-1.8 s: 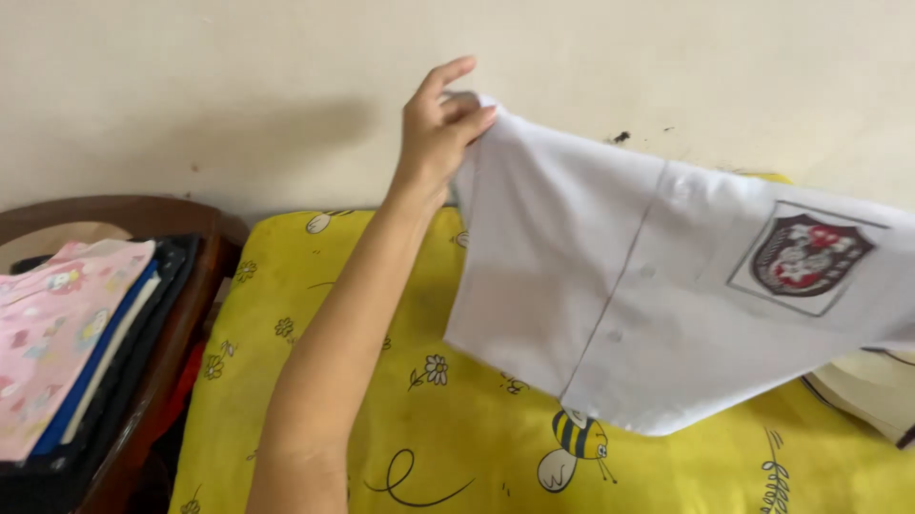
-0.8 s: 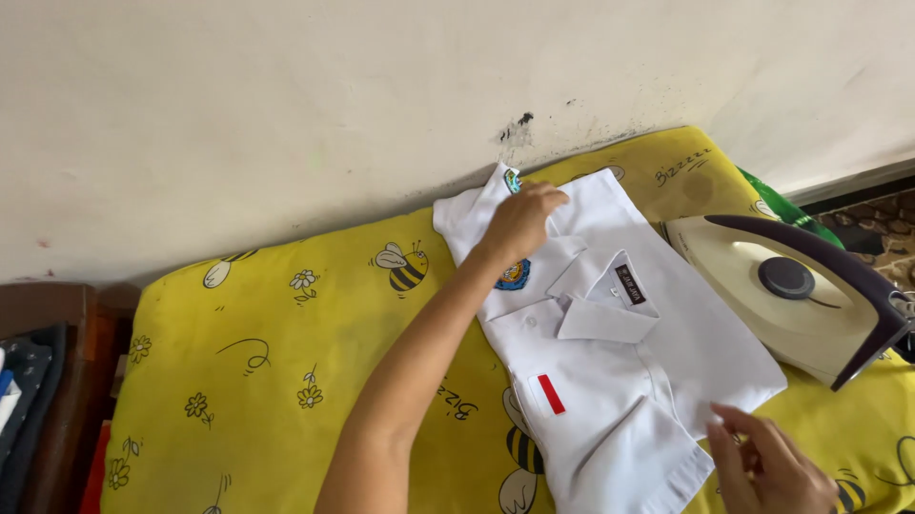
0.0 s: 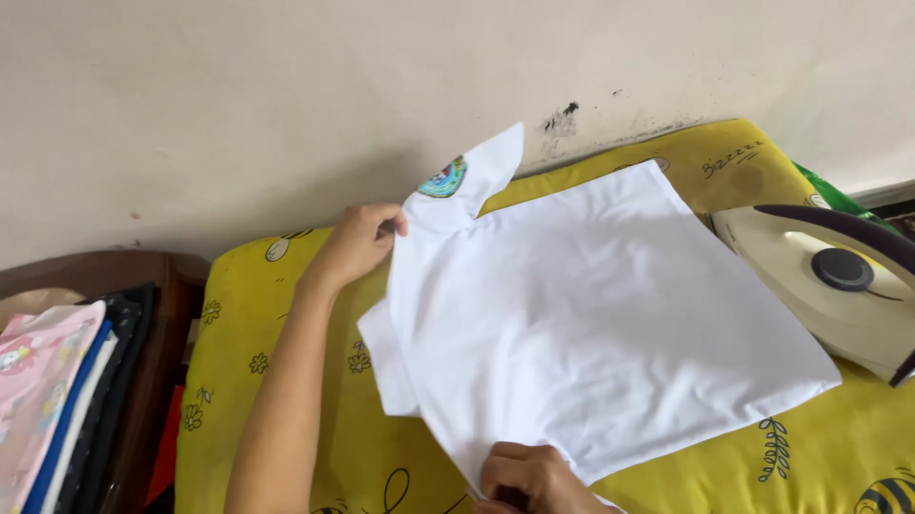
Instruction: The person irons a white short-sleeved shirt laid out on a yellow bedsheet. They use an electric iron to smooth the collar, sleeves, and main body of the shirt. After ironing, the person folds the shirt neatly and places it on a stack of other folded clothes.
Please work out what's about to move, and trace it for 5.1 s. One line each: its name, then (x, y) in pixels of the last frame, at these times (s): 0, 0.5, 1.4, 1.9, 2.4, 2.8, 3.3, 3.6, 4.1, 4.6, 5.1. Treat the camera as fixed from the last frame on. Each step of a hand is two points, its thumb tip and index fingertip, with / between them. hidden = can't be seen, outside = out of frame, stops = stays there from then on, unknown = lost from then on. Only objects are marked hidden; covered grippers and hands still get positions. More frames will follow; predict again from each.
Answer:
white short-sleeved shirt: (586, 328) (564, 333) (552, 338) stops
cream and purple electric iron: (836, 283) (836, 283) (836, 283) (836, 283) (818, 273) (628, 381) (558, 309) (581, 395) (520, 299) (514, 258) (529, 325)
left hand: (384, 237)/(402, 241) (353, 268)/(371, 269) (496, 263)/(486, 233) (495, 392)/(478, 336) (521, 435)/(518, 378) (495, 253)/(481, 227) (489, 244)/(470, 222) (476, 235)/(453, 210) (452, 228)/(430, 197) (453, 223)/(450, 224) (447, 223)/(443, 208)
right hand: (468, 503)/(501, 506) (444, 476)/(435, 464) (593, 290)/(616, 248) (699, 389)/(735, 340) (814, 238)/(781, 186) (637, 354)/(599, 298) (555, 279)/(533, 240) (587, 366)/(563, 319) (514, 263)/(496, 235) (505, 218)/(487, 194) (534, 296)/(509, 259)

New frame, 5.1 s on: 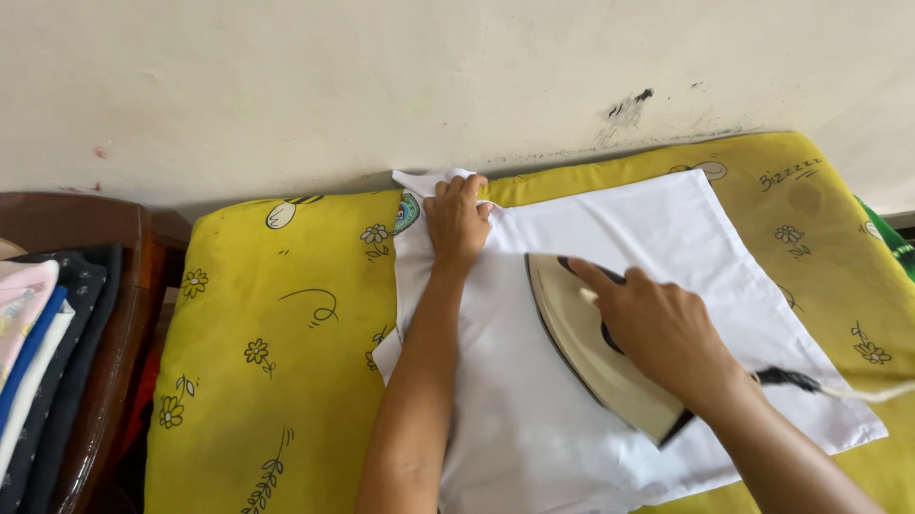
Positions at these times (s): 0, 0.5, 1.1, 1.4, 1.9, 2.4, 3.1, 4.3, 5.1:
cream and purple electric iron: (615, 343) (664, 340) (644, 232) (745, 374) (703, 229) (814, 394) (803, 392) (703, 480) (684, 407)
left hand: (485, 205)/(484, 188) (593, 238)/(577, 206) (582, 240)/(547, 209) (581, 244)/(547, 204) (582, 245)/(547, 206) (583, 247)/(551, 205) (568, 237)/(550, 204) outside (439, 436)/(379, 405)
right hand: (605, 305)/(577, 259) (659, 301)/(630, 251) (634, 189)/(617, 161) (733, 328)/(705, 277) (716, 175)/(684, 147) (811, 343)/(791, 292) (803, 392)/(768, 342) (632, 492)/(692, 470) (628, 441)/(650, 398)

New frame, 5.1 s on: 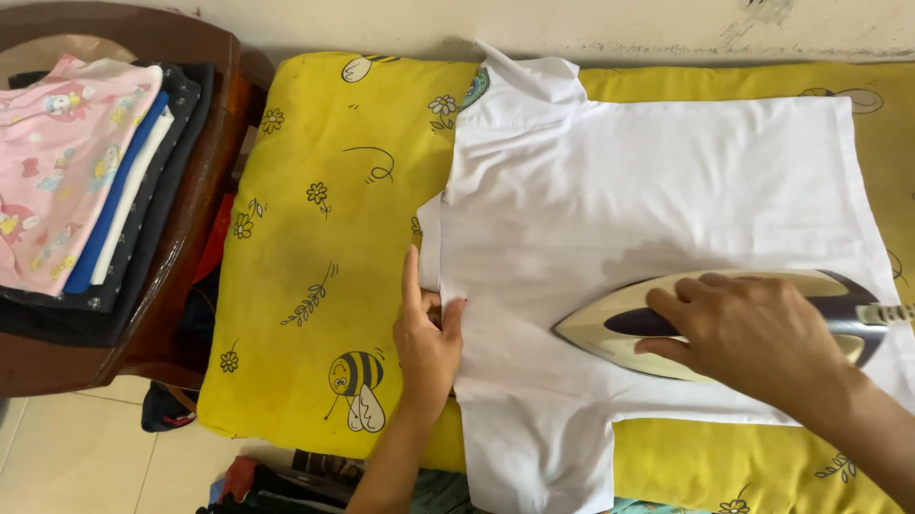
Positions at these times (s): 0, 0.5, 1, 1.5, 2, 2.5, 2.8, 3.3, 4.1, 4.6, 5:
cream and purple electric iron: (712, 326) (585, 304) (579, 318) (534, 327) (543, 322) (810, 407) (671, 371) (633, 287) (633, 287) (638, 277) (545, 159)
left hand: (459, 293)/(411, 253) (466, 391)/(389, 324) (454, 397)/(379, 350) (454, 401)/(383, 358) (450, 399)/(384, 357) (452, 395)/(383, 350) (451, 395)/(382, 350) (441, 346)/(408, 295) (492, 220)/(487, 184) (451, 188)/(432, 141) (486, 263)/(445, 214)
right hand: (640, 344)/(678, 311) (509, 323)/(548, 294) (510, 362)/(535, 327) (461, 350)/(495, 331) (466, 340)/(499, 320) (759, 403)/(824, 391) (589, 387)/(630, 370) (542, 226)/(568, 232) (483, 106)/(459, 88) (575, 259)/(572, 215) (477, 138)/(504, 118)

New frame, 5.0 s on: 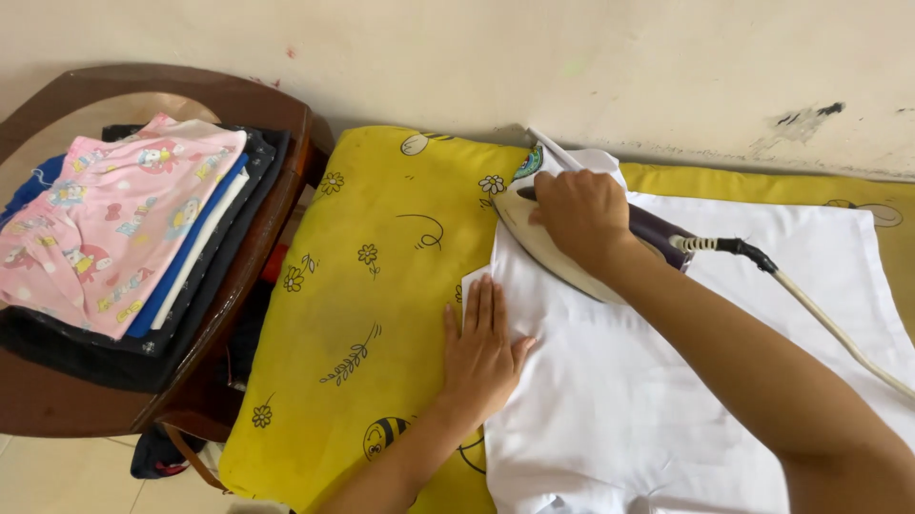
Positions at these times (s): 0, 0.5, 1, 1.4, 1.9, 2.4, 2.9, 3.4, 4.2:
cream and purple electric iron: (589, 240) (639, 263) (612, 281) (632, 335) (638, 326) (593, 313) (645, 363) (685, 260) (822, 495)
left hand: (531, 336)/(496, 285) (546, 366)/(515, 303) (577, 489)/(549, 401) (575, 492)/(547, 402) (531, 419)/(489, 359) (524, 417)/(485, 358) (526, 423)/(483, 357) (523, 430)/(483, 362) (651, 319)/(638, 255)
right hand: (531, 218)/(559, 202) (571, 249)/(606, 221) (548, 272)/(583, 256) (563, 341)/(587, 313) (571, 316)/(609, 288) (529, 334)/(547, 303) (572, 372)/(595, 340) (616, 242)/(659, 221) (845, 468)/(822, 389)

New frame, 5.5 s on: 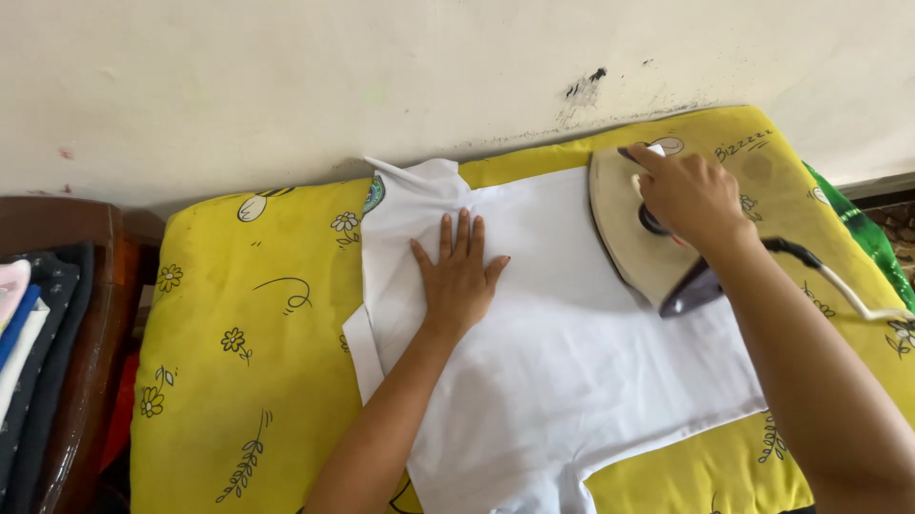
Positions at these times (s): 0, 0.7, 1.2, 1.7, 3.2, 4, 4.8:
cream and purple electric iron: (655, 228) (689, 225) (782, 340) (534, 420) (673, 373) (703, 396) (705, 327)
left hand: (506, 257)/(477, 219) (507, 259)/(478, 219) (452, 252)/(454, 224) (312, 266)/(328, 255) (277, 269)/(307, 260) stops
right hand: (657, 178)/(632, 150) (702, 175)/(674, 144) (795, 328)/(797, 316) (535, 421)/(524, 427) (691, 367)/(673, 364) (730, 396)/(706, 387) (675, 283)/(723, 281)

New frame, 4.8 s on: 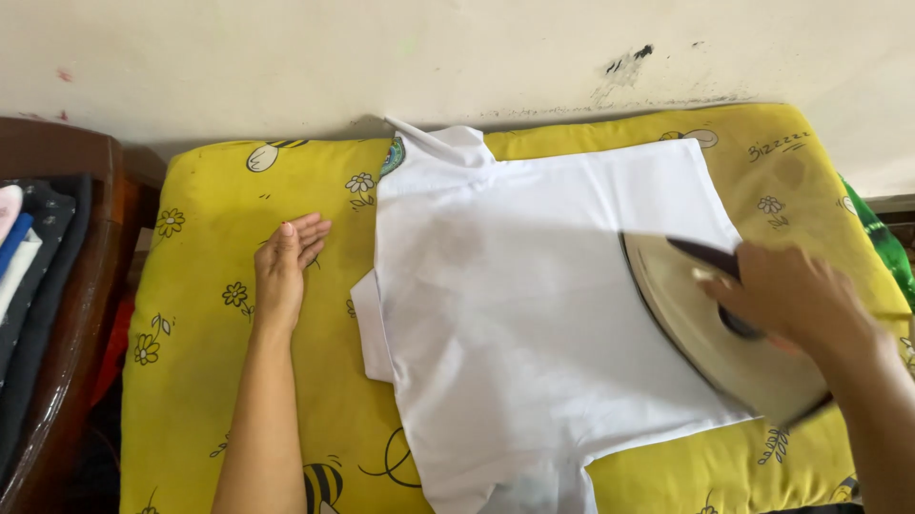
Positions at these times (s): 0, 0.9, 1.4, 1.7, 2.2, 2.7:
cream and purple electric iron: (726, 326) (755, 263) (797, 373) (718, 199) (759, 438) (618, 195)
right hand: (702, 278)/(750, 281) (756, 206)/(737, 167) (784, 323)/(788, 272) (717, 151)/(737, 150) (745, 405)/(778, 395) (605, 153)/(620, 134)

